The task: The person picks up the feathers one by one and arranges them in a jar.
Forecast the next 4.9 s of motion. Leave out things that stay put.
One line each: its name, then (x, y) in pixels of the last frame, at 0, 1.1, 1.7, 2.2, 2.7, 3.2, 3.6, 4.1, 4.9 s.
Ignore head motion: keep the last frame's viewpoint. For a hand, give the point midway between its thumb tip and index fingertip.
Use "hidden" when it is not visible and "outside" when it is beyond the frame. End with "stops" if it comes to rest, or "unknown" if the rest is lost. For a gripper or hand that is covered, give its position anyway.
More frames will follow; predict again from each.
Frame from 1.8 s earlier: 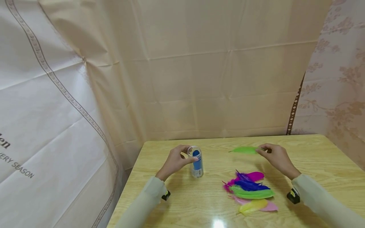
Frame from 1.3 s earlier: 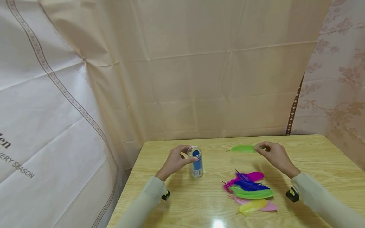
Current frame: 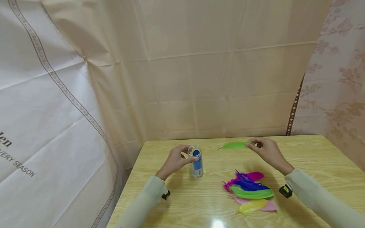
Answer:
green feather: (233, 146) (224, 142) (217, 141) (211, 142) (205, 144) (200, 147) (196, 150) (194, 153) (192, 156)
right hand: (246, 145) (236, 141) (230, 139) (222, 140) (217, 142) (211, 143) (205, 144) (199, 147) (193, 150)

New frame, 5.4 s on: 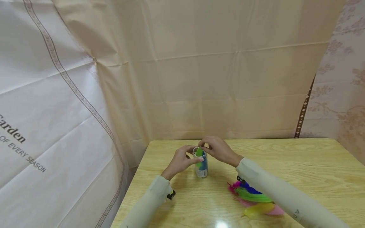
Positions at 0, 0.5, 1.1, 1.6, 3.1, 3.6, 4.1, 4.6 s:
right hand: (200, 149) (198, 148) (197, 150) (197, 149) (203, 146) (224, 151) (243, 160) (257, 174)

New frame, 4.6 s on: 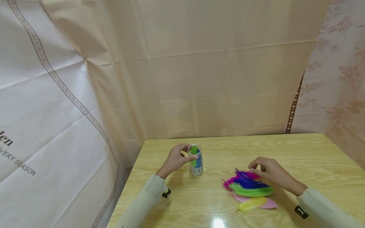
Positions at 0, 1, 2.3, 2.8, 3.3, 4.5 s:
green feather: (254, 193) (253, 193) (256, 185) (255, 178) (253, 174) (244, 165)
right hand: (250, 170) (265, 191) (271, 180) (270, 174) (269, 170) (260, 161)

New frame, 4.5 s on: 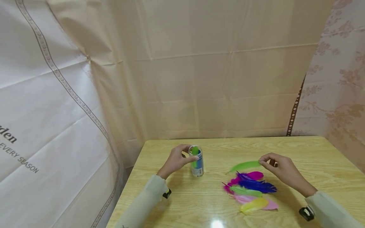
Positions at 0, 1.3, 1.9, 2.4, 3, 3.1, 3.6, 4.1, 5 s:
green feather: (245, 166) (234, 156) (229, 150) (226, 146) (221, 143) (220, 143) (218, 141) (212, 142) (201, 147)
right hand: (260, 162) (250, 153) (246, 147) (242, 143) (237, 140) (237, 139) (233, 138) (227, 139) (212, 142)

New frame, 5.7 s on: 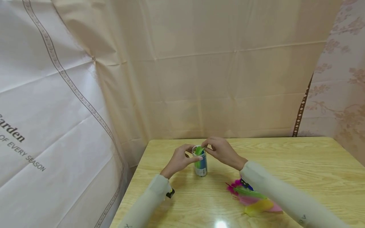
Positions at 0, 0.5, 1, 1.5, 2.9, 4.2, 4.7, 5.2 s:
right hand: (203, 149) (196, 152) (196, 150) (212, 146) (250, 164) (270, 187) (274, 191) (273, 189)

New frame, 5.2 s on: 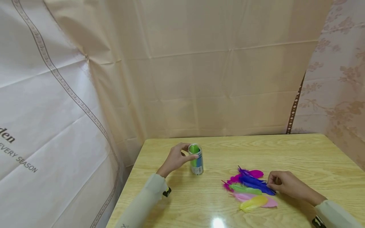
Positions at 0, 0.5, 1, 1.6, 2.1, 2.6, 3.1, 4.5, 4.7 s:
dark blue feather: (255, 184) (255, 183) (255, 183) (255, 180) (255, 177) (252, 171) (250, 166) (236, 155) (234, 154)
right hand: (267, 185) (268, 188) (266, 182) (267, 177) (268, 172) (265, 166) (263, 161) (249, 152) (247, 150)

